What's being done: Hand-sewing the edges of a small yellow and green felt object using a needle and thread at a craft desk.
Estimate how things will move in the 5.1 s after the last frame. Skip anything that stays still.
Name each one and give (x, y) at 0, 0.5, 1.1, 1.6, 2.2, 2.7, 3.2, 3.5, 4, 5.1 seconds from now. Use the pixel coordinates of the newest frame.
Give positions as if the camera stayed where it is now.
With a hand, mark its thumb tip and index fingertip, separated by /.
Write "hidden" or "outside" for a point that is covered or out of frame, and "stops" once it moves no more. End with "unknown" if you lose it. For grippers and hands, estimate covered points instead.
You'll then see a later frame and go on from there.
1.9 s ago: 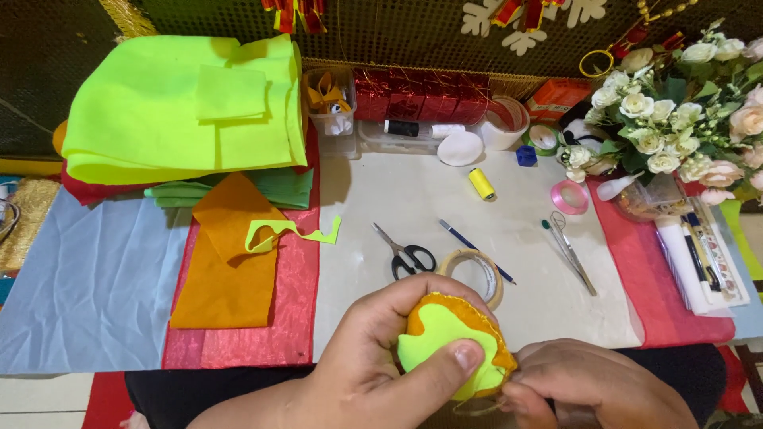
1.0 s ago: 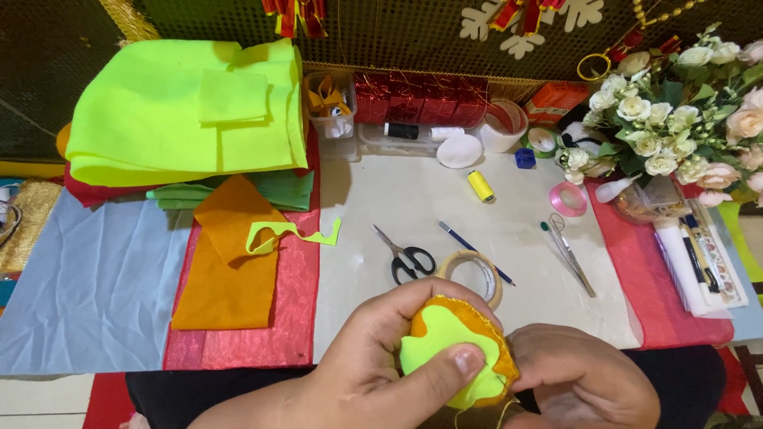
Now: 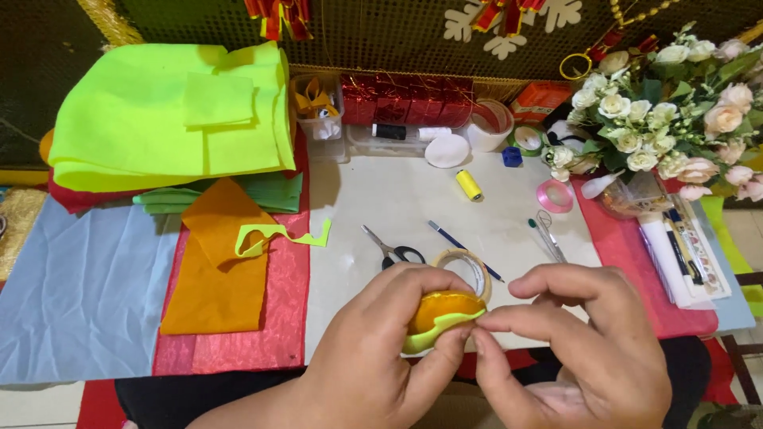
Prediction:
orange and neon green felt plush: (444, 319) (453, 324) (460, 331) (451, 322) (419, 288) (429, 310) (433, 315) (435, 317) (427, 320) (423, 261)
sewing needle with yellow thread: (476, 322) (572, 262) (707, 177) hidden hidden (474, 340) (471, 336) (472, 337) hidden hidden
left hand: (464, 329)/(461, 289) (479, 332)/(472, 305) (489, 338)/(482, 318) (479, 340)/(479, 302) (429, 291)/(432, 253) (441, 311)/(431, 281) (442, 316)/(437, 282) (445, 318)/(441, 283) (441, 324)/(426, 287) (447, 293)/(423, 246)
right hand: (486, 316)/(486, 312) (579, 260)/(571, 269) (706, 170)/(673, 184) (669, 218)/(662, 203) (558, 408)/(544, 383) (491, 358)/(545, 365) (484, 357)/(539, 370) (487, 360)/(544, 379) (478, 360)/(476, 353) (458, 288)/(426, 283)

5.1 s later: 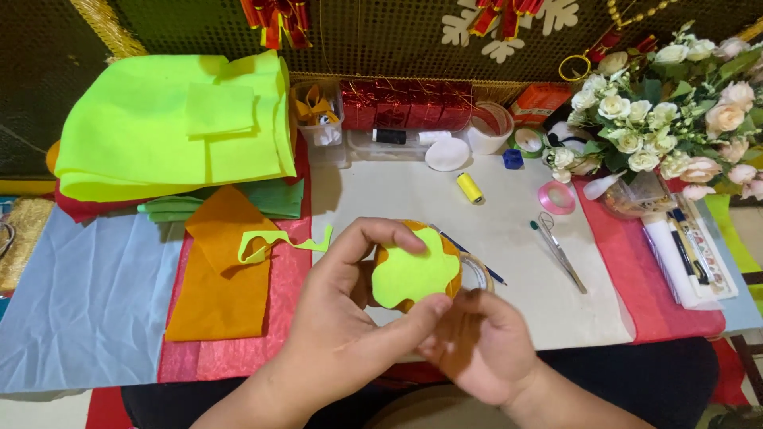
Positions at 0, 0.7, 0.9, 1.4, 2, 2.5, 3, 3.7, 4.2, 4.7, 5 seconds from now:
orange and neon green felt plush: (416, 267) (429, 279) (424, 278) (431, 289) (428, 289) (432, 307) (437, 311) (438, 319) (449, 327) (454, 339) (469, 319)
sewing needle with yellow thread: hidden hidden (471, 261) (540, 231) (512, 282) (481, 339) (470, 336) (470, 334) (476, 349) (491, 338) (504, 331)
left hand: (441, 299)/(416, 252) (444, 311)/(440, 275) (442, 307)/(439, 278) (435, 318)/(448, 292) (452, 310)/(447, 272) (458, 334)/(453, 297) (460, 338)/(456, 304) (465, 344)/(450, 304) (460, 352)/(437, 313) (464, 373)/(485, 285) (474, 366)/(483, 283)
right hand: (456, 293)/(423, 288) (468, 260)/(464, 263) (498, 250)/(505, 250) (547, 222)/(553, 212) (507, 374)/(497, 363) (492, 368)/(491, 355) (485, 364)/(482, 357) (476, 359)/(479, 350) (484, 372)/(490, 356) (500, 360)/(505, 342) (513, 355)/(520, 335)

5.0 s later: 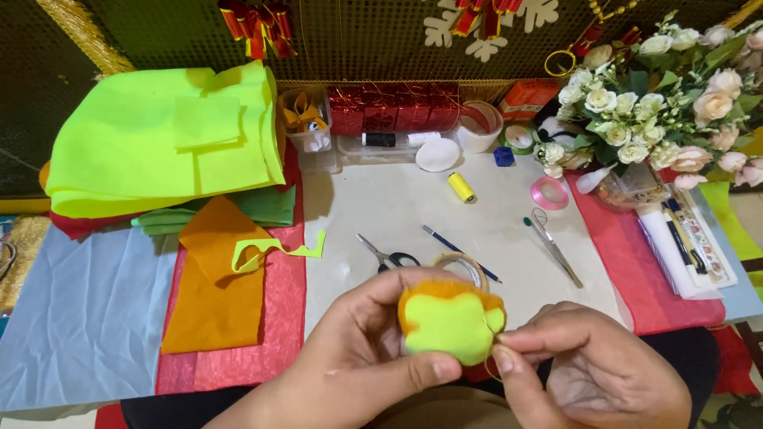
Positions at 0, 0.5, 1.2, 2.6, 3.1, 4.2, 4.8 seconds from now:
orange and neon green felt plush: (451, 321) (451, 329) (436, 320) (428, 320) (432, 325) (427, 335) (427, 337)
sewing needle with yellow thread: (490, 330) (489, 352) (476, 336) (476, 350) (467, 336) (463, 344) (464, 344)
left hand: (455, 367)/(464, 284) (434, 342)/(431, 312) (449, 332)/(434, 294) (436, 311)/(442, 290) (441, 318)/(447, 296) (435, 328)/(449, 313) (436, 330)/(458, 318)
right hand: (499, 354)/(505, 334) (492, 359)/(499, 345) (488, 342)/(486, 341) (497, 343)/(491, 348) (492, 335)/(485, 339) (477, 334)/(475, 342) (471, 344)/(476, 340)

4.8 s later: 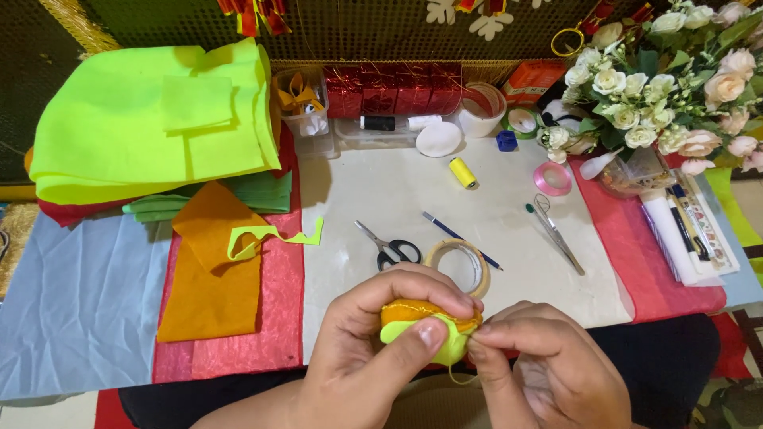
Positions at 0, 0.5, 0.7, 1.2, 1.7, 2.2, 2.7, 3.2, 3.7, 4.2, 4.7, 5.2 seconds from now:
orange and neon green felt plush: (430, 330) (429, 337) (430, 337) (431, 341) (429, 340) (432, 338) (435, 327) (435, 324) (446, 331) (455, 345) (455, 350) (449, 352)
sewing needle with yellow thread: (467, 336) (468, 338) (466, 340) (467, 344) (465, 340) (467, 335) (472, 327) (463, 316) (478, 308) (578, 247) (658, 212) (662, 199)
left hand: (440, 323)/(463, 310) (438, 323)/(458, 312) (438, 324)/(458, 310) (437, 325)/(460, 314) (437, 324)/(457, 314) (440, 326)/(466, 311) (451, 321)/(469, 297) (446, 315)/(459, 277) (471, 332)/(458, 255) (474, 341)/(469, 275) (477, 349)/(472, 282) (487, 370)/(479, 339)
right hand: (475, 336)/(480, 332) (474, 346)/(483, 336) (474, 347)/(481, 339) (473, 349)/(482, 342) (474, 348)/(479, 340) (475, 346)/(484, 335) (480, 335)/(507, 334) (480, 318)/(502, 318) (486, 314)/(476, 295) (581, 250)/(563, 253) (671, 206)/(655, 199) (688, 193)/(672, 180)

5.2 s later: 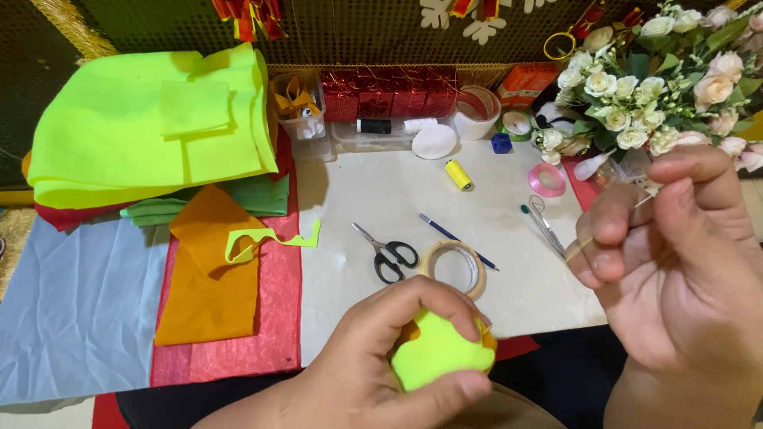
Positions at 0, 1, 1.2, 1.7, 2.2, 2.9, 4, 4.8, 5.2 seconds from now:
orange and neon green felt plush: (442, 349) (415, 310) (412, 318) (411, 322) (411, 322) (416, 330) (415, 337) (417, 344) (418, 344)
sewing needle with yellow thread: (647, 197) (482, 324) (456, 345) (452, 338) (454, 330) (451, 340) (455, 350) (460, 358) (460, 355)
left hand: (479, 366)/(471, 336) (429, 312)/(420, 270) (425, 322)/(408, 273) (427, 325)/(411, 274) (427, 328)/(409, 276) (424, 315)/(422, 291) (424, 327)/(427, 312) (425, 332)/(429, 314) (428, 334)/(432, 318)
right hand: (672, 191)/(657, 178) (503, 407)/(503, 395) (466, 377)/(466, 368) (463, 365)/(469, 365) (459, 353)/(469, 355) (457, 354)/(463, 362) (463, 368)/(468, 361) (465, 375)/(473, 371) (470, 371)/(475, 365)

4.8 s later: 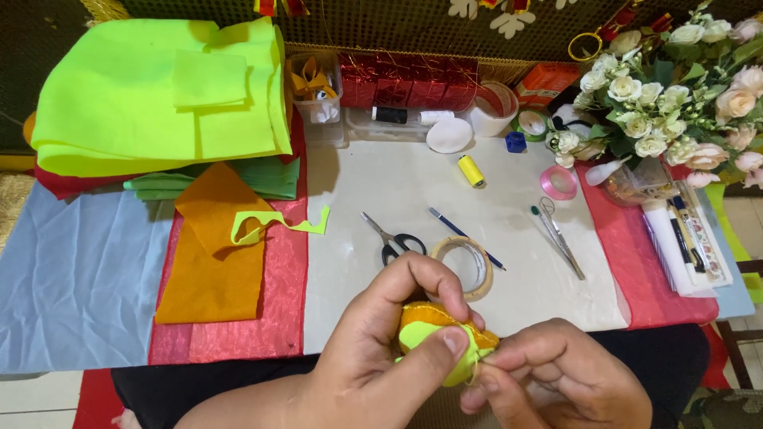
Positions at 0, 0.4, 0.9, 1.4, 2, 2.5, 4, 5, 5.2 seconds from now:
orange and neon green felt plush: (446, 342) (447, 342) (445, 341) (453, 357) (462, 350) (465, 360) (445, 332) (449, 338) (450, 338)
sewing needle with yellow thread: (479, 357) (478, 355) (481, 353) (487, 356) (496, 321) (591, 239) (489, 354) (490, 339) (489, 342)
left hand: (455, 330)/(459, 312) (458, 333)/(462, 316) (461, 331)/(462, 313) (466, 346)/(462, 310) (488, 353)/(467, 290) (493, 360)/(478, 300) (457, 328)/(427, 279) (464, 340)/(435, 290) (465, 338)/(437, 289)
right hand: (485, 376)/(492, 371) (489, 371)/(493, 365) (489, 385)/(504, 360) (477, 390)/(531, 353) (506, 316)/(500, 318) (602, 228)/(585, 231) (495, 378)/(553, 382) (489, 375)/(553, 376) (488, 375)/(557, 383)

